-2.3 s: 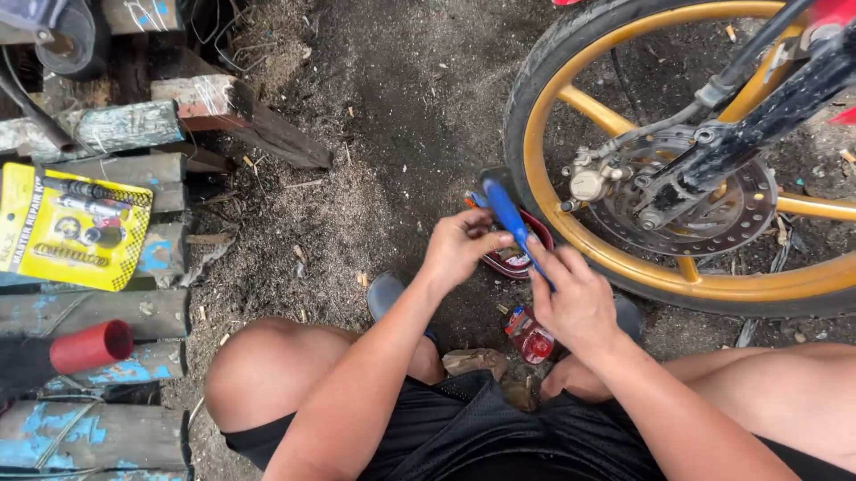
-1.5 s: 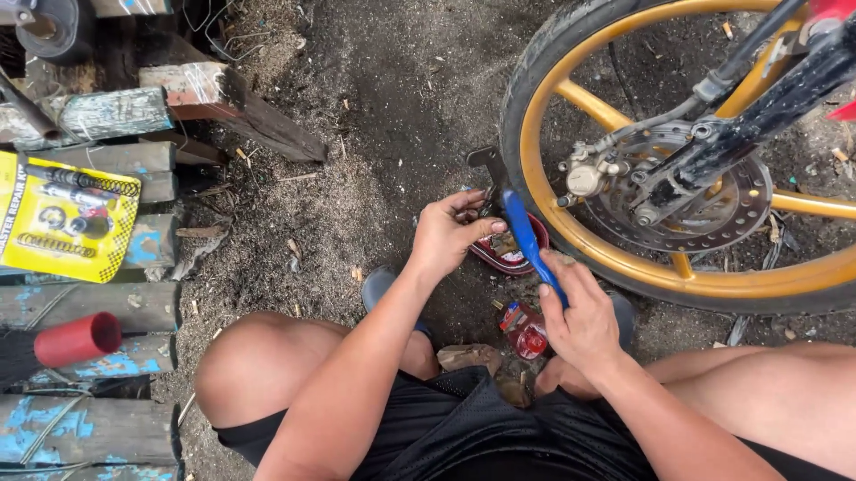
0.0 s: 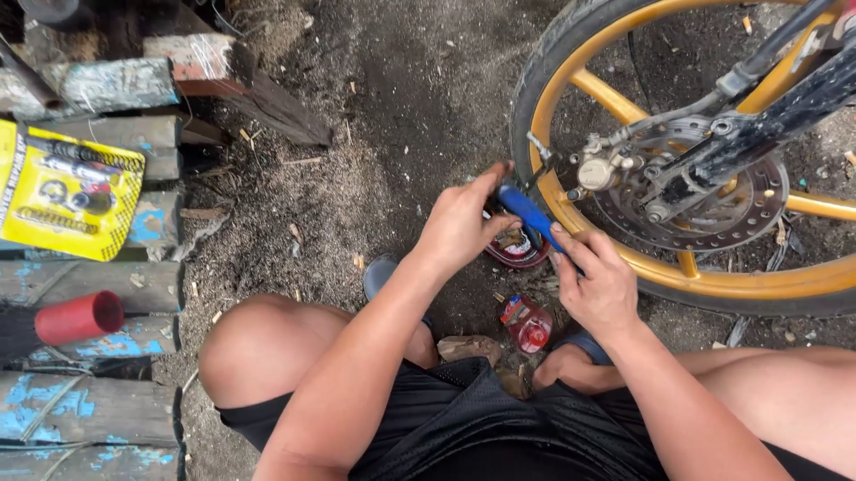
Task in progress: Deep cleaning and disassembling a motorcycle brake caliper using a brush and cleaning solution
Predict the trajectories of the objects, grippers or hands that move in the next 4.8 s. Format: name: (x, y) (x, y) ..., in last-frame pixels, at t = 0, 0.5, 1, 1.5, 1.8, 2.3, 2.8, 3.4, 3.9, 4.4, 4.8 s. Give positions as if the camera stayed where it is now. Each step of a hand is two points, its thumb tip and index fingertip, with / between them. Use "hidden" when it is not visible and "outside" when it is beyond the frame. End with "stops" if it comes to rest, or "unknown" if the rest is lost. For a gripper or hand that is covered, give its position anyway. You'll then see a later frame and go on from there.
blue-handled wire brush: (539, 224) (540, 222) (545, 223) (536, 225) (559, 213) (607, 196) (574, 207) (562, 200) (517, 219) (518, 222) (530, 223)
dark metal caliper bracket with pins: (524, 180) (525, 177) (522, 174) (520, 177) (516, 179) (535, 197) (540, 231) (490, 241) (483, 223) (476, 223) (461, 223)
left hand: (514, 225)/(502, 167) (515, 219)/(498, 154) (512, 218)/(493, 157) (513, 219)/(490, 158) (513, 216)/(493, 157) (517, 231)/(514, 168) (544, 256)/(517, 183) (498, 242)/(494, 239) (476, 217)/(480, 219) (469, 207)/(476, 210) (449, 200)/(465, 210)
right hand: (558, 252)/(551, 232) (556, 250)/(549, 230) (561, 253)/(557, 231) (550, 252)/(546, 232) (563, 240)/(565, 214) (580, 223)/(589, 209) (544, 245)/(559, 234) (550, 238)/(564, 216) (535, 250)/(529, 218) (534, 249)/(527, 223) (546, 244)/(539, 219)

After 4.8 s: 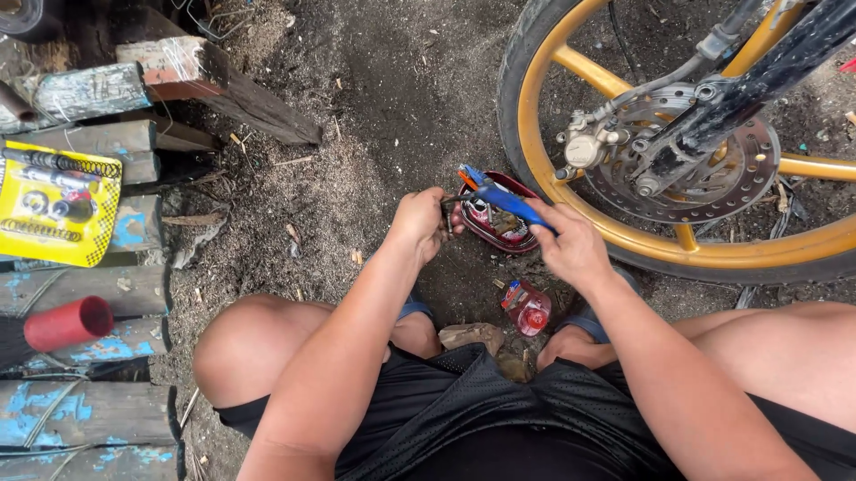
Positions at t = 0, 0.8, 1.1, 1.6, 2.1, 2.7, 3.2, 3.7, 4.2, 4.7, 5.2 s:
blue-handled wire brush: (518, 208) (531, 203) (529, 204) (554, 186) (544, 186) (546, 185) (505, 217) (524, 211) (510, 209) (512, 217) (523, 207)
dark metal caliper bracket with pins: (449, 214) (442, 213) (443, 213) (448, 214) (491, 225) (479, 203) (461, 192) (459, 195) (455, 199) (455, 204) (446, 203)
left hand: (436, 192)/(452, 201) (432, 203)/(444, 204) (437, 204)/(447, 203) (444, 209)/(451, 205) (468, 180)/(482, 216) (466, 197)/(458, 196) (453, 187)/(447, 188) (441, 176)/(436, 173) (435, 172)/(430, 175) (439, 171)/(431, 173) (431, 175)/(432, 184)
right hand: (535, 228)/(527, 203) (548, 213)/(543, 202) (542, 210)/(537, 199) (553, 202)/(558, 197) (521, 197)/(525, 209) (549, 205)/(547, 197) (522, 243)/(526, 224) (541, 234)/(546, 219) (524, 227)/(526, 212) (528, 228)/(529, 217) (534, 219)/(533, 206)

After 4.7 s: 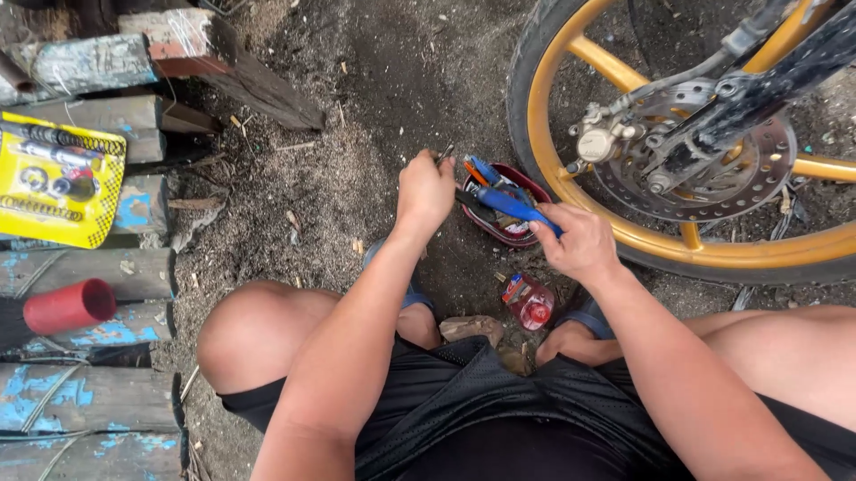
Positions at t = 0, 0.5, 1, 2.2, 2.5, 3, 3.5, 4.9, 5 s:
blue-handled wire brush: (520, 211) (531, 201) (523, 208) (540, 200) (545, 201) (540, 202) (524, 170) (533, 197) (562, 198)
dark metal caliper bracket with pins: (463, 195) (452, 194) (460, 204) (460, 207) (459, 202) (470, 170) (491, 198) (516, 204) (507, 202)
left hand: (448, 160)/(439, 163) (439, 165)/(438, 174) (453, 171)/(455, 183) (450, 170)/(451, 182) (453, 172)/(454, 184) (470, 180)/(461, 171) (480, 211)/(475, 198) (514, 184)/(522, 188) (504, 178)/(516, 174)
right hand: (535, 223)/(537, 212) (542, 214)/(542, 201) (525, 216)/(518, 204) (538, 212)/(531, 200) (543, 213)/(538, 203) (552, 227)/(545, 220) (521, 207)/(524, 192) (561, 215)/(571, 214) (597, 222)/(609, 213)

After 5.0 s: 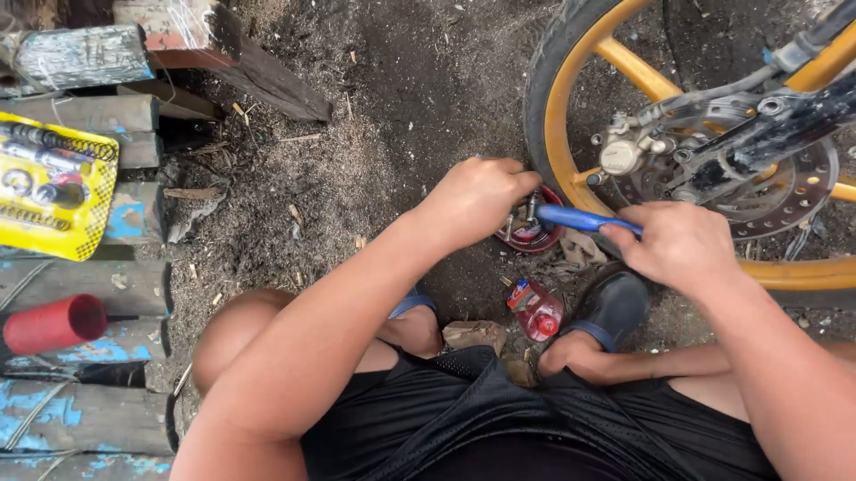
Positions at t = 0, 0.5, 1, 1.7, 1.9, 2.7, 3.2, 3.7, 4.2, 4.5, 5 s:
blue-handled wire brush: (591, 223) (584, 211) (572, 214) (585, 202) (595, 201) (548, 235) (583, 243) stops
dark metal caliper bracket with pins: (522, 211) (520, 199) (510, 182) (499, 168) (495, 168) (447, 139) (483, 188) (511, 195) (520, 202) stops
red plastic bottle of cleaning solution: (536, 310) (536, 310) (536, 310) (536, 310) (536, 310) (536, 310) (539, 306) (590, 291) stops
left hand: (521, 186)/(533, 182) (516, 177)/(527, 177) (503, 172)/(516, 162) (489, 154)/(501, 136) (482, 157)/(491, 138) (459, 149)/(455, 138) (480, 192)/(487, 158) (526, 204)/(527, 181) (517, 203)/(533, 192) (522, 209)/(535, 197) (510, 211)/(535, 202)
right hand: (613, 234)/(626, 225) (584, 228)/(591, 217) (553, 224)/(561, 216) (553, 209)/(553, 208) (557, 213)/(557, 212) (571, 257)/(546, 227) (536, 319)/(528, 283) (557, 271)/(561, 245) (547, 266)/(571, 251) (545, 272)/(568, 254) (544, 265)/(570, 249)

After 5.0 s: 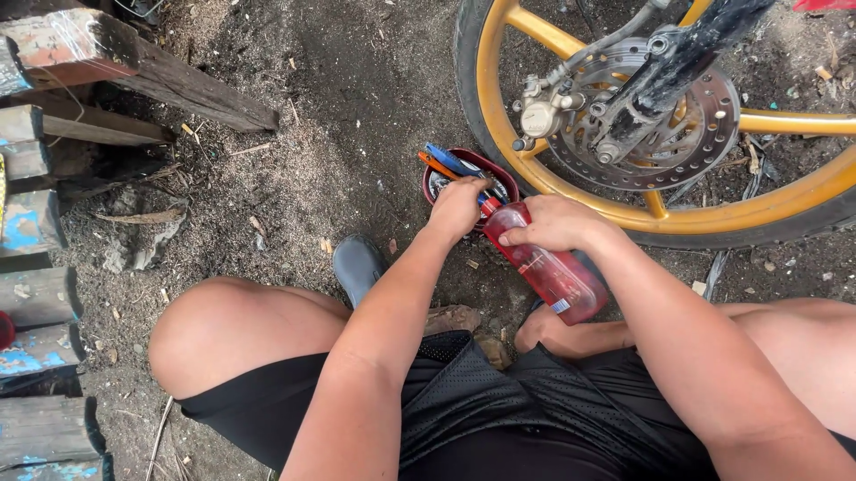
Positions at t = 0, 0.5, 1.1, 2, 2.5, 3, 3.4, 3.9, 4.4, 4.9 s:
red plastic bottle of cleaning solution: (543, 263) (557, 259) (554, 262) (563, 259) (562, 258) (560, 260) (552, 259) stops
left hand: (470, 197)/(493, 185) (474, 194)/(492, 191) (480, 172)/(477, 193) (490, 176)/(474, 207) (486, 182)/(497, 190) (468, 203)/(475, 156) (464, 202)/(479, 157) (464, 195)/(473, 167) (470, 212)/(457, 198) (457, 219)/(457, 211)
right hand: (501, 242)/(529, 225) (512, 234)/(543, 219) (511, 246)/(534, 225) (517, 239)/(540, 223) (517, 236)/(543, 220) (514, 240)/(540, 224) (507, 244)/(531, 224) (515, 243)/(534, 224) (517, 238)/(535, 219) (515, 232)/(536, 218)

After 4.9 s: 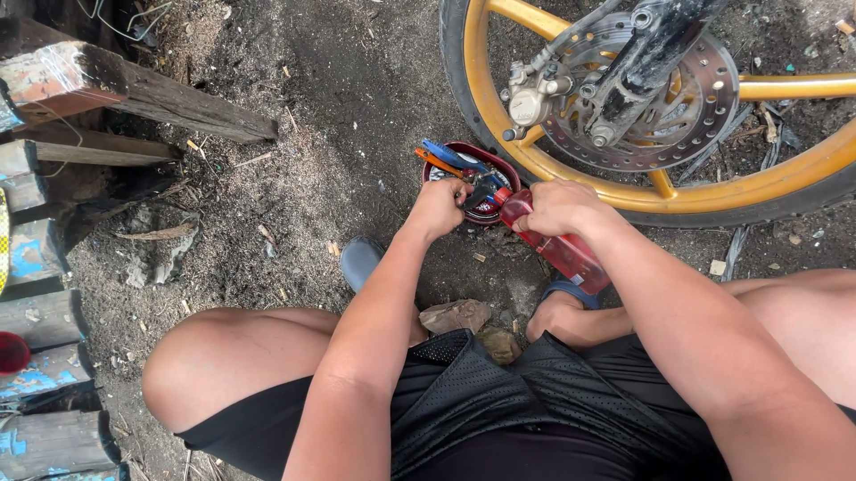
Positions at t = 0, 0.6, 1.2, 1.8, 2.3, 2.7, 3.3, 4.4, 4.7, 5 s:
blue-handled wire brush: (480, 196) (480, 196) (480, 196) (480, 196) (480, 196) (480, 196) (480, 196) (420, 177) (415, 175) (481, 173)
dark metal caliper bracket with pins: (476, 188) (459, 174) (463, 175) (476, 184) (476, 184) (472, 176) (469, 171) (450, 165) (440, 165) (448, 158)
red plastic bottle of cleaning solution: (554, 243) (548, 243) (536, 241) (529, 274) (527, 272) (523, 263) (499, 270) stops
left hand: (457, 216)/(456, 208) (453, 171)/(438, 172) (446, 166)/(440, 172) (466, 168)/(466, 177) (461, 167)/(464, 182) (476, 177)/(463, 176) (462, 170)/(458, 160) (452, 171)/(453, 155) (457, 175)/(455, 158) (442, 164)/(434, 150)
right hand: (514, 225)/(537, 209) (512, 231)/(532, 212) (496, 231)/(513, 201) (498, 266)/(514, 242) (496, 249)/(512, 235) (501, 262)/(510, 230) (527, 246)/(500, 232) (520, 200)/(522, 182) (514, 188)/(510, 173) (551, 192)/(558, 182)

